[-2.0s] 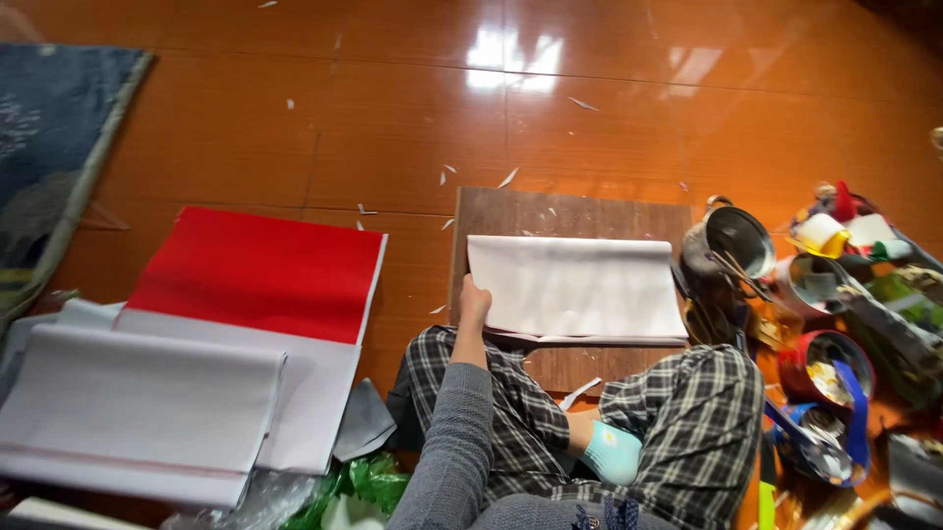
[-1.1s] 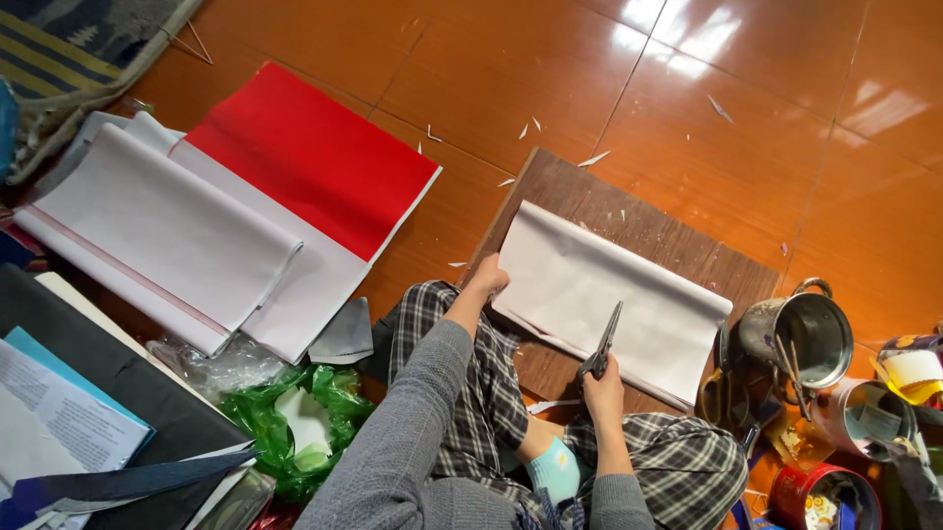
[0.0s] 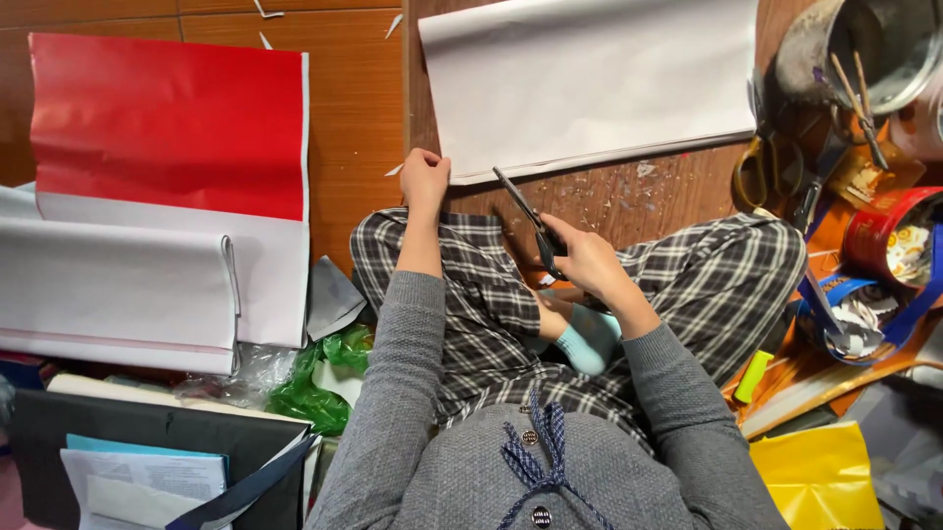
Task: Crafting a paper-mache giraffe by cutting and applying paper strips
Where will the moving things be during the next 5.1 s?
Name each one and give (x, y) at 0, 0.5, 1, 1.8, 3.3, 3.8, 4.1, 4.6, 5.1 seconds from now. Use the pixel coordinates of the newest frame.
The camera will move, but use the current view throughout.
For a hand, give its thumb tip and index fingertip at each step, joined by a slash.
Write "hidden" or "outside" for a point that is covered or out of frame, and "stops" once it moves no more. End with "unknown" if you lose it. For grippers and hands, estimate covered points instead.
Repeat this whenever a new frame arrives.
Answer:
black-handled pinking shears: (535, 222) (536, 230) (536, 216) (529, 219) (497, 210) (495, 215) (490, 189) (480, 161) (477, 163)
folded white paper sheet: (592, 81) (588, 85) (590, 85) (594, 83) (586, 81) (583, 76) (583, 78) (575, 81) (570, 82)
left hand: (447, 161)/(438, 163) (444, 170)/(440, 171) (438, 179)/(444, 177) (465, 159)/(430, 139) (484, 173)/(461, 144) (471, 146)/(446, 117) (471, 147)/(445, 117) (461, 134)/(434, 96) (457, 129)/(413, 82)
right hand: (537, 261)/(541, 217) (555, 269)/(544, 223) (549, 256)/(544, 213) (545, 260)/(543, 218) (483, 220)/(485, 219) (480, 232)/(485, 234) (468, 202)/(475, 203) (464, 173)/(474, 189) (455, 181)/(478, 191)

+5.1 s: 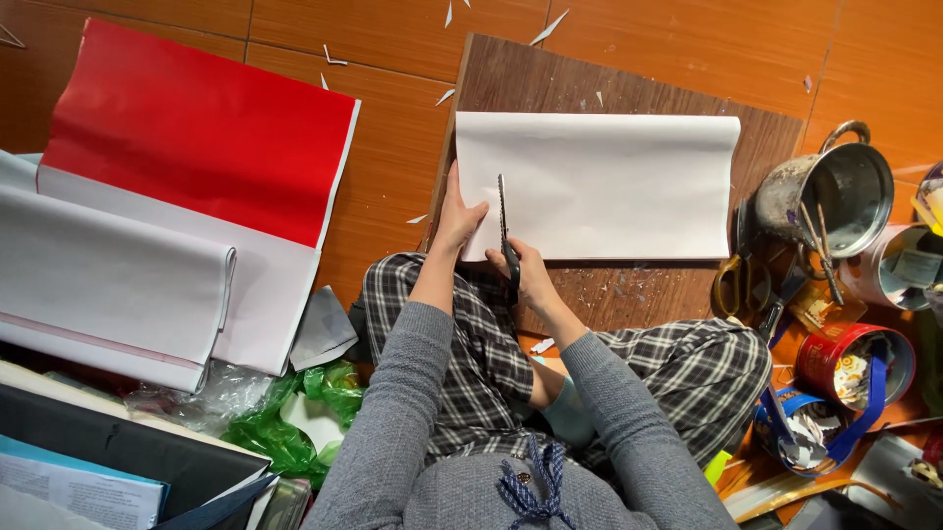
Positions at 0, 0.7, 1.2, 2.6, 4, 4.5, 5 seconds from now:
black-handled pinking shears: (505, 238) (499, 219) (503, 195) (504, 172) (564, 281) (552, 317) (537, 293)
white paper strip: hidden hidden hidden (481, 179) (399, 164) stops
left hand: (488, 204)/(458, 156) (485, 204)/(455, 148) (488, 202)/(462, 150) (487, 199)/(469, 144) (506, 240)/(489, 232) (528, 249)/(507, 217) (517, 242)/(503, 212)
right hand: (483, 251)/(500, 263) (475, 228)/(495, 194) (480, 205)/(504, 173) (483, 183)/(509, 151) (539, 299)/(576, 269) (537, 333)/(552, 291) (523, 300)/(538, 269)

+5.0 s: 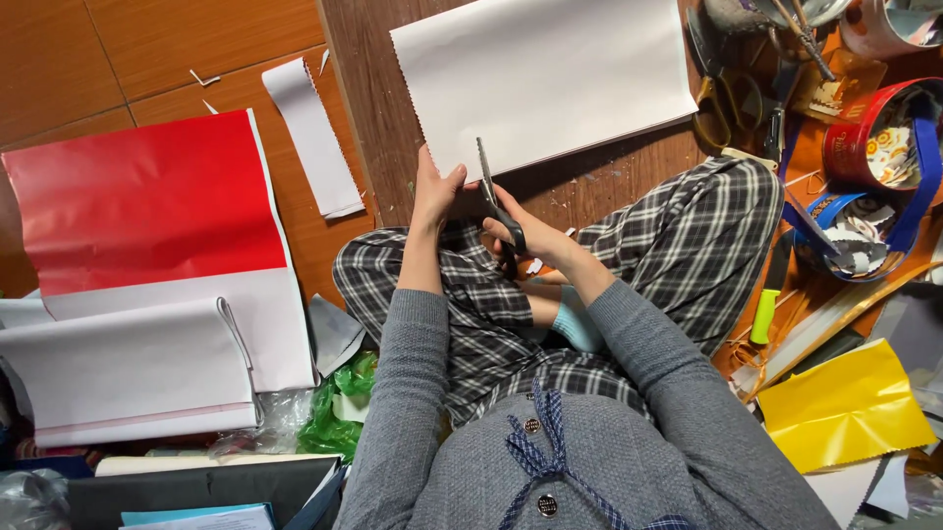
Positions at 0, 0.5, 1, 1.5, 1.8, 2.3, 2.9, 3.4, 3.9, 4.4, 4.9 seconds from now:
black-handled pinking shears: (495, 208) (490, 196) (486, 193) (476, 171) (475, 149) (474, 120) (464, 102) (486, 103) (574, 157) (578, 163) (575, 156)
folded white paper sheet: (544, 81) (545, 83) (544, 90) (549, 96) (556, 99) (566, 103) (577, 99) (585, 89) stops
white paper strip: hidden hidden hidden hidden hidden (453, 128) (454, 128) (345, 99) (313, 142) (318, 147) (318, 147)
left hand: (464, 165)/(438, 140) (463, 173)/(440, 145) (457, 164)/(418, 126) (461, 168)/(424, 129) (468, 170)/(430, 124) (469, 166)/(433, 120) (464, 166)/(432, 118) (364, 149)/(322, 105) (359, 175)/(322, 151) (479, 185)/(472, 192) (494, 158)/(471, 148)
right hand: (479, 222)/(490, 183) (480, 217)/(485, 180) (473, 209)/(477, 173) (449, 188)/(460, 146) (446, 176)/(463, 128) (446, 138)/(464, 95) (434, 113)/(454, 68) (473, 136)/(485, 82) (557, 185)/(579, 141) stops

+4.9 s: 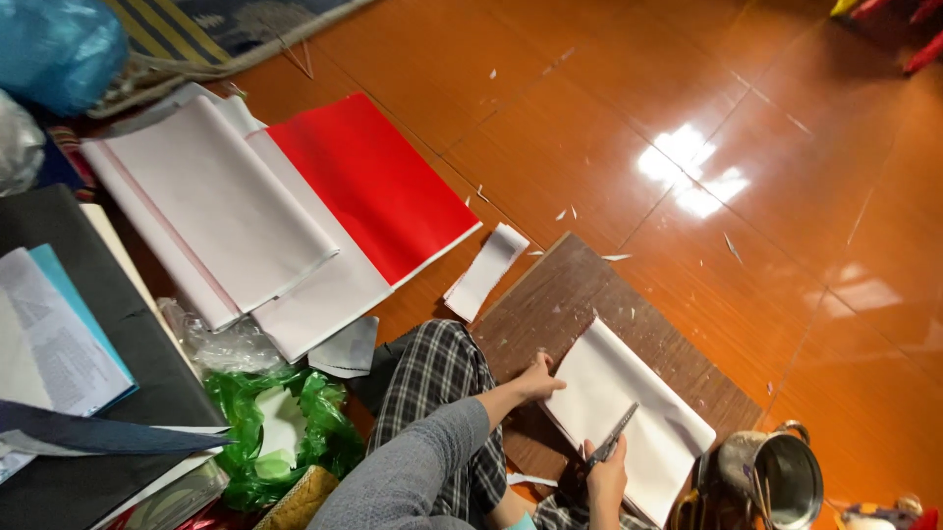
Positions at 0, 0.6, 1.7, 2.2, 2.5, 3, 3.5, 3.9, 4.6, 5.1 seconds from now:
black-handled pinking shears: (610, 439) (581, 427) (566, 419) (558, 421) (564, 416) (561, 419) (569, 407) (568, 389) (569, 381) (591, 367)
folded white paper sheet: (626, 415) (605, 371) (603, 364) (607, 367) (605, 368) (600, 389) (599, 401) (604, 405) (606, 409) (618, 417)
left hand: (565, 386)/(552, 367) (545, 367)/(542, 353) (551, 379)/(542, 342) (552, 384)/(545, 347) (552, 386)/(543, 352) (552, 376)/(547, 336) (549, 384)/(548, 342) (551, 385)/(554, 342) (557, 383)/(558, 341) (573, 386)/(573, 343)
right hand: (587, 443)/(621, 434) (563, 429)/(591, 417) (559, 421)/(562, 406) (542, 420)/(561, 401) (551, 417)/(566, 399) (546, 416)/(563, 400) (548, 400)/(569, 388) (548, 388)/(572, 380) (551, 376)/(577, 367) (569, 358)/(593, 354)

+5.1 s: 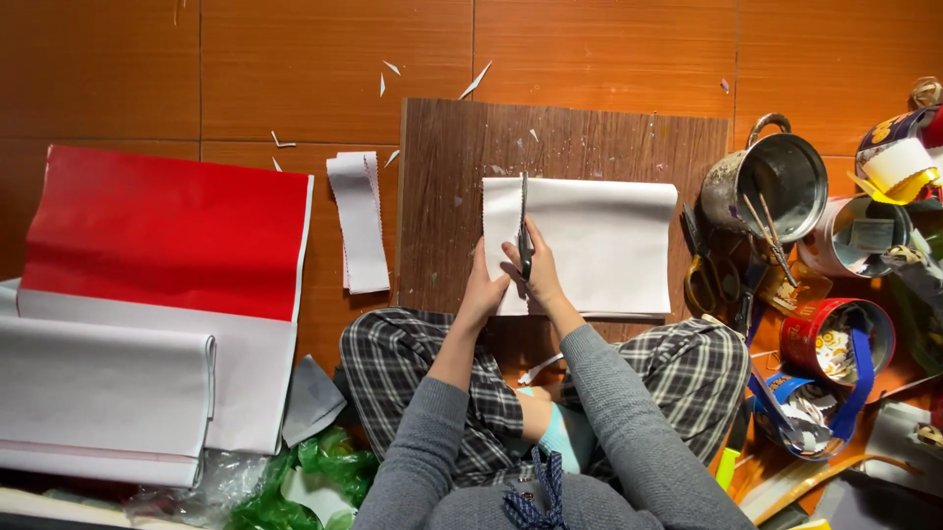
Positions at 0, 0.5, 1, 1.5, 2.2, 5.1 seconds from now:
black-handled pinking shears: (523, 236) (531, 223) (529, 221) (524, 224) (574, 287) hidden
folded white paper sheet: (585, 247) (596, 245) (600, 246) (600, 246) (594, 243) (538, 231)
white paper strip: (502, 243) (509, 242) (456, 215) (347, 203) (364, 221) (364, 221)
left hand: (515, 278)/(488, 230) (512, 281)/(488, 235) (465, 252)/(434, 209) (356, 250)/(318, 219) (509, 294)/(507, 289) (486, 298)/(469, 277)
right hand: (495, 249)/(518, 217) (506, 230)/(525, 199) (507, 228)/(529, 199) (507, 228)/(526, 202) (577, 302)/(574, 276) unknown

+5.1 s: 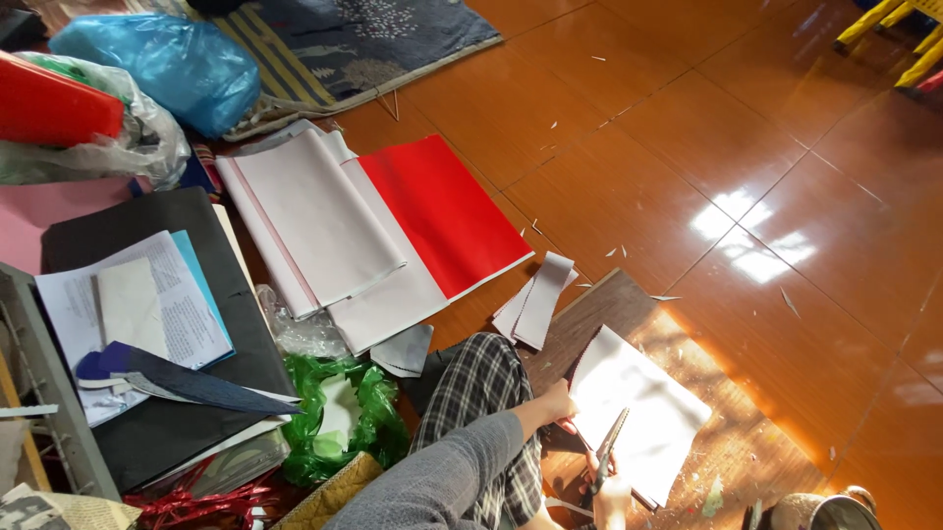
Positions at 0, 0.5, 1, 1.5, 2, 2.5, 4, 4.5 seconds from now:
black-handled pinking shears: hidden hidden hidden (594, 452) (584, 447) (582, 448) (590, 446) (605, 434)
folded white paper sheet: (637, 414) (635, 408) (635, 405) (644, 399) (653, 398) (657, 403) (648, 430) (651, 438)
left hand: (574, 413)/(570, 392) (576, 428)/(565, 393) (568, 408)/(569, 372) (578, 408)/(571, 368) (581, 411)/(579, 370) (585, 411)/(583, 371) (591, 426)/(590, 384) (591, 427)/(596, 381)

